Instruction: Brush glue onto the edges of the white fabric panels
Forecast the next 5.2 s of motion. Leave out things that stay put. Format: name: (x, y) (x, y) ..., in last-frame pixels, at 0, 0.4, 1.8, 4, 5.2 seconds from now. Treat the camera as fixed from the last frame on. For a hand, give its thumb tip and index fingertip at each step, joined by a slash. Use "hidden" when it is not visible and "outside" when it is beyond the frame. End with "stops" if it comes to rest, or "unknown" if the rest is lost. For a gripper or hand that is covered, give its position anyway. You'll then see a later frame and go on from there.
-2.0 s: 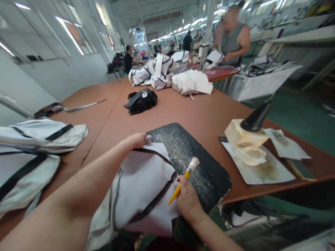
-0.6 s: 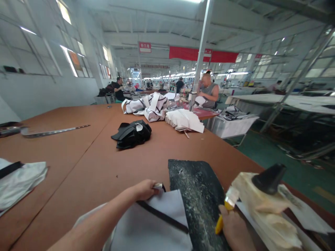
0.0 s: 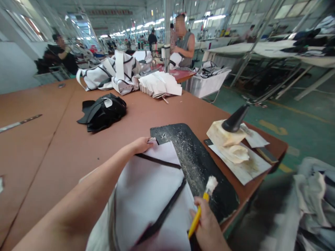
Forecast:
yellow-handled glue brush: (202, 206) (208, 196) (273, 148) hidden (190, 157)
white fabric bag panel with black stripes: (142, 199) (143, 198) (151, 201) stops
left hand: (153, 144)/(152, 143) (177, 179)/(173, 161) (180, 175)/(182, 165) (167, 161)/(168, 155) (162, 160)/(165, 156)
right hand: (194, 210)/(192, 202) (210, 204)/(200, 197) (260, 145)/(260, 147) unknown

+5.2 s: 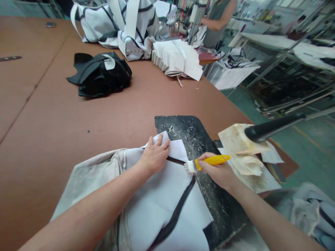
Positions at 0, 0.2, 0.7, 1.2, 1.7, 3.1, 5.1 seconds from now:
yellow-handled glue brush: (206, 162) (210, 160) (222, 192) (222, 190) (226, 195) (226, 188) outside
left hand: (166, 154)/(170, 149) (168, 157)/(173, 151) (180, 186)/(182, 172) (180, 186)/(183, 173) (183, 190)/(185, 173) (172, 158)/(171, 139) unknown
right hand: (201, 162)/(200, 165) (202, 157)/(202, 159) (211, 186)/(213, 192) (212, 184)/(212, 189) (215, 187)/(215, 192) (220, 185)/(218, 185) outside

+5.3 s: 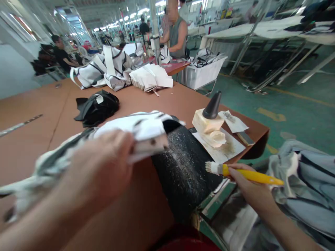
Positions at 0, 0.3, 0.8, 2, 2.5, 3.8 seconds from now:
yellow-handled glue brush: (242, 174) (230, 158) (173, 132) (170, 135) (172, 141) (194, 168)
white fabric bag panel with black stripes: hidden (140, 173) (136, 165) stops
right hand: (230, 169)/(228, 168) (218, 154)/(218, 153) (169, 132)/(169, 134) (167, 136)/(168, 138) (170, 141)/(170, 144) (187, 166)/(189, 171)

